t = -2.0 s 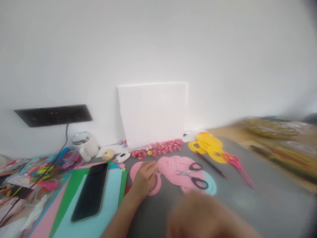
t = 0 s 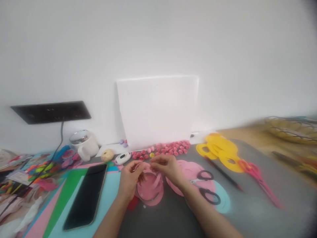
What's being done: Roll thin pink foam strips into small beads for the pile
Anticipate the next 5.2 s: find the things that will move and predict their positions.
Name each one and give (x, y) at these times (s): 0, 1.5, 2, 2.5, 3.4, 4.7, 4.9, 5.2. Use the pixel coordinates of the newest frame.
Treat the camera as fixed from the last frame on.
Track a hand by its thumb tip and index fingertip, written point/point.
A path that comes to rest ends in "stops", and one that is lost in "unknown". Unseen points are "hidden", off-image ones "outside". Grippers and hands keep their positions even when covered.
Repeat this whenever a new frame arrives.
pink spiral foam strip: (150, 183) (149, 182) (149, 183) (149, 183) (150, 184) (141, 178) (147, 179) (146, 179)
left hand: (147, 163)/(146, 166) (147, 163)/(145, 166) (146, 162)/(144, 166) (146, 163)/(144, 166) (149, 164)/(149, 170) (127, 155)/(130, 175) (127, 154)/(129, 167) (142, 162)/(145, 163)
right hand: (150, 165)/(150, 164) (151, 167)/(151, 163) (152, 166)/(151, 159) (152, 166)/(152, 160) (150, 168)/(152, 161) (158, 155)/(157, 151) (155, 159)/(154, 155) (153, 164)/(154, 160)

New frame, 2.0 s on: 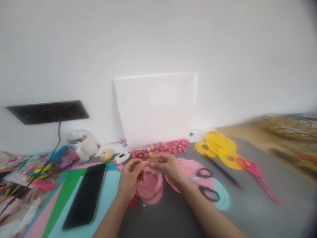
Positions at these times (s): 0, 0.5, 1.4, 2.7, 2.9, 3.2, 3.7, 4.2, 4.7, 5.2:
pink spiral foam strip: (149, 182) (148, 182) (150, 183) (140, 177) (147, 178) (145, 178) (147, 183) (147, 185) (147, 190) (147, 185)
left hand: (145, 161)/(143, 165) (145, 162)/(143, 165) (148, 163)/(148, 169) (125, 154)/(129, 175) (126, 153)/(128, 167) (141, 161)/(144, 162) (148, 164)/(149, 174) (151, 169)/(148, 182) (155, 178)/(147, 189) (147, 163)/(144, 175)
right hand: (151, 165)/(150, 158) (151, 165)/(151, 159) (149, 167)/(151, 160) (157, 154)/(156, 150) (154, 158)/(153, 154) (152, 163)/(153, 159) (147, 170)/(155, 166) (146, 178)/(155, 170) (144, 197)/(149, 171) (146, 169)/(144, 167)

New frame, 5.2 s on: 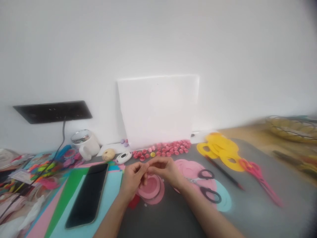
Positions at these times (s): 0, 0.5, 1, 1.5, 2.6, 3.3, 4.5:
pink spiral foam strip: (149, 184) (150, 184) (148, 178) (148, 180) (148, 180) (149, 179) (148, 177)
left hand: (149, 163)/(146, 175) (151, 165)/(154, 166) (146, 162)/(150, 164) (146, 162)/(148, 170) (147, 163)/(149, 169) (146, 161)/(149, 168) (146, 161)/(147, 169)
right hand: (148, 169)/(146, 167) (154, 162)/(149, 162) (156, 156)/(155, 153) (155, 159)/(156, 157) (155, 160)/(156, 160) (155, 159)/(154, 158) (157, 158)/(156, 156)

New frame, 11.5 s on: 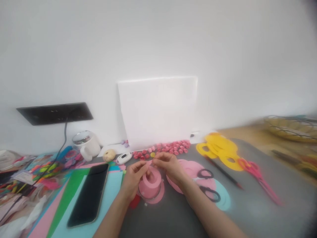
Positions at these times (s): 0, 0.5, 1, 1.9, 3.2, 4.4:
left hand: (150, 164)/(151, 170) (149, 163)/(148, 171) (149, 163)/(153, 168) (147, 163)/(150, 162) (149, 164)/(151, 166) (148, 163)/(149, 164)
right hand: (155, 162)/(156, 162) (153, 164)/(154, 163) (154, 160)/(155, 162) (154, 160)/(152, 159) (153, 163)/(155, 163) (153, 161)/(150, 158)

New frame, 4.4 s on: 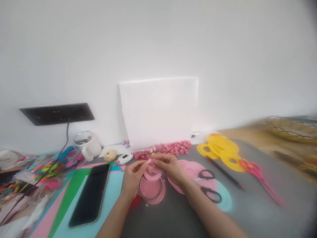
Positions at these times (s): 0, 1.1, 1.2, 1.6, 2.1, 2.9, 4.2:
right hand: (154, 161)/(151, 158) (154, 164)/(155, 164) (154, 165)/(156, 164) (154, 162)/(152, 158) (154, 164)/(156, 164) (155, 162)/(157, 162) (155, 159)/(153, 157)

